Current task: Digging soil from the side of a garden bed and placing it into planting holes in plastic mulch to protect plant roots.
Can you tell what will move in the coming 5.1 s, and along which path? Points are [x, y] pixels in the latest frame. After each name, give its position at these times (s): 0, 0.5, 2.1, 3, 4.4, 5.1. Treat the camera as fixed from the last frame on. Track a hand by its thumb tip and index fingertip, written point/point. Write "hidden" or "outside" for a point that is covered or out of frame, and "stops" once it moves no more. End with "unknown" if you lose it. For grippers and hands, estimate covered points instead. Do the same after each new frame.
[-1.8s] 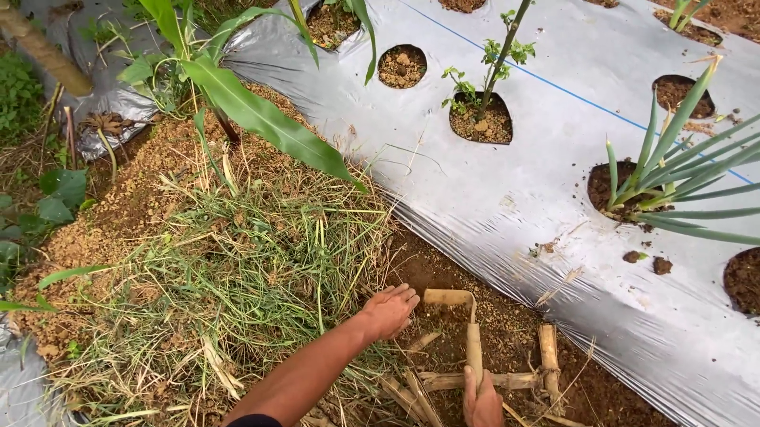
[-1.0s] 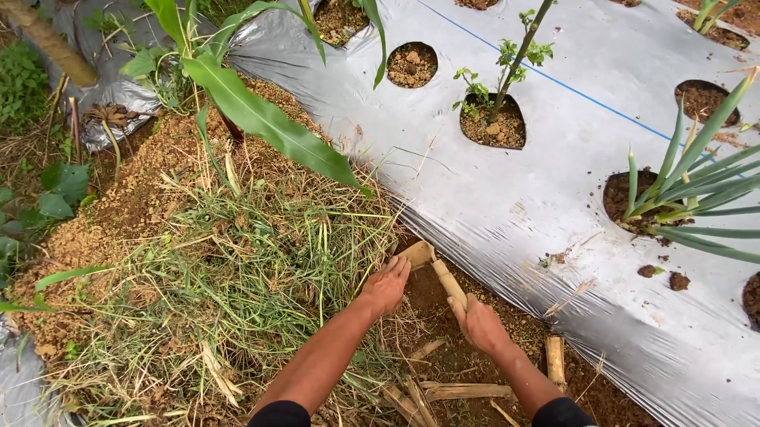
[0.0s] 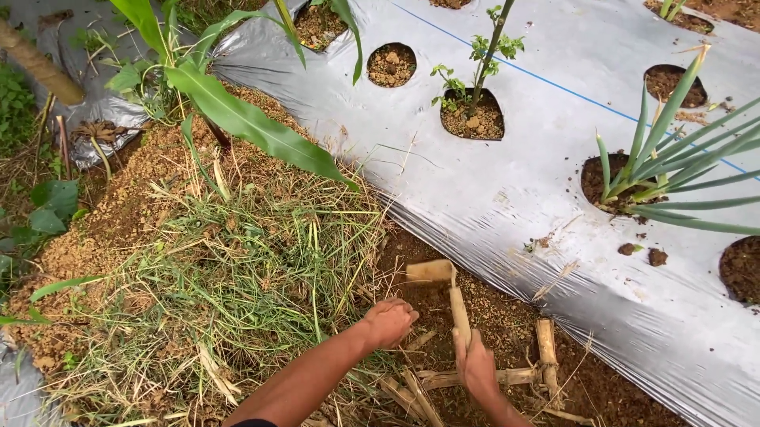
small hand hoe with wooden handle: [456, 294] [469, 297] [430, 262] [446, 299] [432, 265] [451, 289]
left hand: [401, 323]/[403, 327] [396, 324]/[404, 306] [372, 302]/[373, 300] [379, 316]/[368, 321] [375, 317]/[371, 305] [370, 320]/[374, 302]
right hand: [472, 332]/[458, 346] [468, 336]/[468, 353] [432, 299]/[433, 311] [446, 339]/[446, 355] [428, 305]/[433, 315] [444, 328]/[447, 342]

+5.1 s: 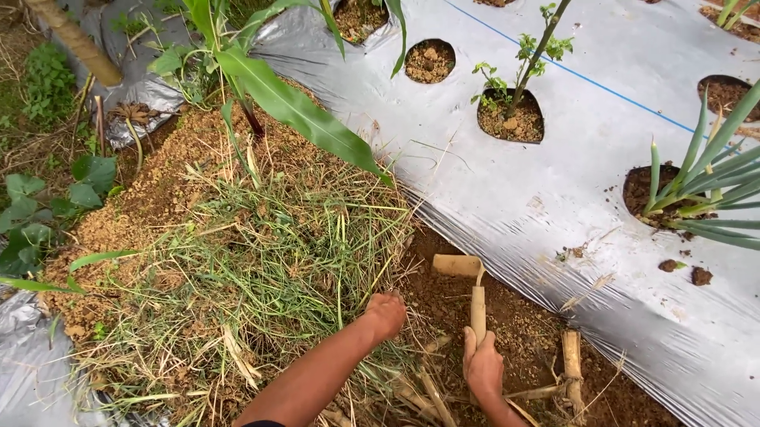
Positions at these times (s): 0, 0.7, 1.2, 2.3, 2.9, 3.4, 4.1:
small hand hoe with wooden handle: [479, 293] [468, 296] [473, 285] [460, 284] [465, 294] [460, 291] [464, 277]
left hand: [394, 317]/[399, 300] [396, 320]/[391, 310] [392, 320]/[386, 317] [397, 319]/[389, 307] [390, 314]/[386, 316] [395, 319]/[381, 323] [388, 321]/[380, 328]
right hand: [470, 332]/[471, 346] [471, 345]/[470, 356] [467, 325]/[466, 341] [454, 318]/[454, 335] [463, 336]/[466, 347] [457, 326]/[458, 345] [459, 317]/[458, 334]

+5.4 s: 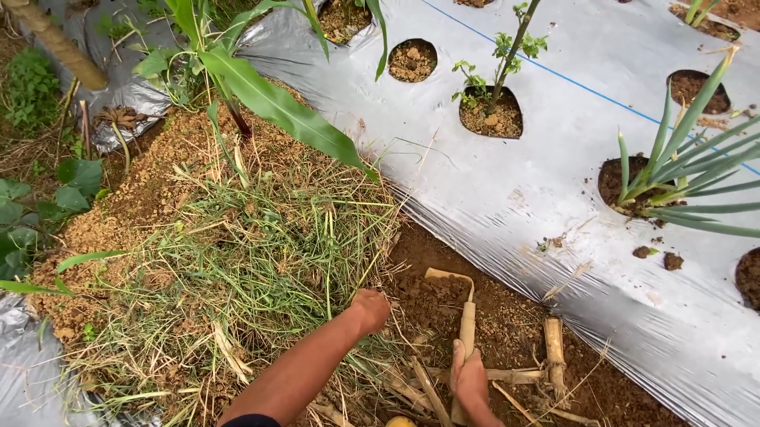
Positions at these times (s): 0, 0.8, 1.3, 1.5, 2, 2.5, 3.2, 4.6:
small hand hoe with wooden handle: [469, 308] [454, 289] [446, 261] [445, 266] [456, 294] [445, 256] [455, 257] [479, 282]
right hand: [459, 342]/[457, 360] [450, 326]/[450, 343] [441, 298]/[444, 312] [440, 300]/[447, 314] [452, 334]/[455, 350] [445, 292]/[457, 304] [450, 298]/[456, 309] [485, 324]/[497, 334]

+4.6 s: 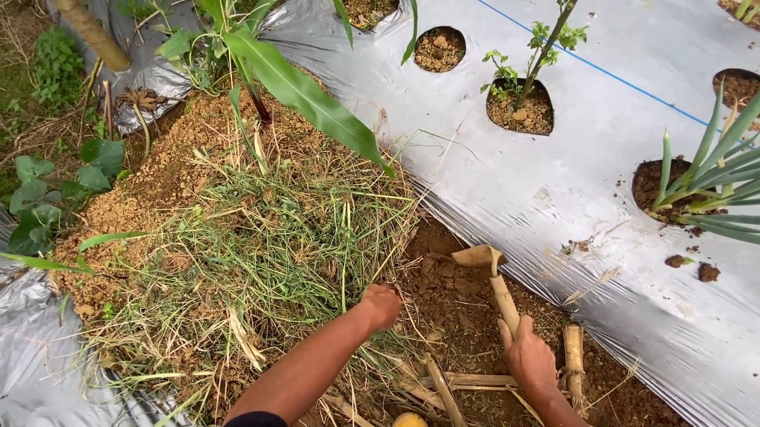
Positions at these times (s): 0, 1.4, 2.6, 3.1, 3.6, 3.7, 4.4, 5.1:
small hand hoe with wooden handle: [498, 283] [470, 264] [530, 310] [547, 336] stops
left hand: [385, 313]/[379, 317] [384, 306]/[379, 319] [393, 314]/[392, 306] [395, 282]/[418, 283] [422, 302]/[426, 259] [425, 299]/[426, 256] [427, 298]/[429, 253] [439, 270]/[442, 252]
right hand: [503, 328]/[515, 338] [472, 302]/[475, 316] [511, 343]/[505, 359] [493, 340]/[516, 325] [428, 310]/[447, 268] [426, 303]/[441, 263] [424, 304]/[434, 276] [444, 288]/[448, 275]

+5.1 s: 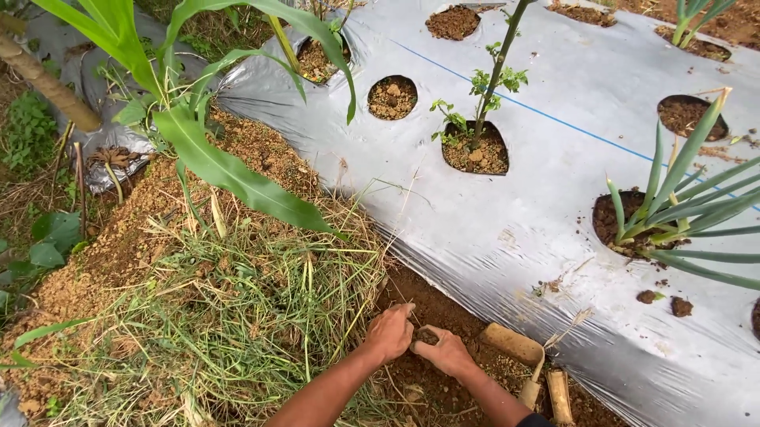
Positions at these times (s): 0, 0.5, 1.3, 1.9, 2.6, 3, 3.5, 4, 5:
handful of dark brown soil: [426, 337] [484, 301] [478, 139] [468, 153] [471, 152] [469, 146] [472, 152] stops
left hand: [409, 326]/[412, 304] [444, 229]/[443, 212] [471, 165]/[456, 142] [471, 170]/[475, 144] [459, 160]/[455, 138] [471, 174]/[470, 153] [464, 177]/[462, 157] [462, 183]/[462, 162] [459, 269]/[467, 250]
right hand: [414, 348]/[420, 328] [482, 280]/[483, 280] [479, 119]/[493, 102] [479, 141]/[480, 121] [481, 150]/[482, 128] [478, 152]/[476, 135] [484, 156]/[477, 149] [487, 157]/[483, 149] [497, 234]/[494, 223]

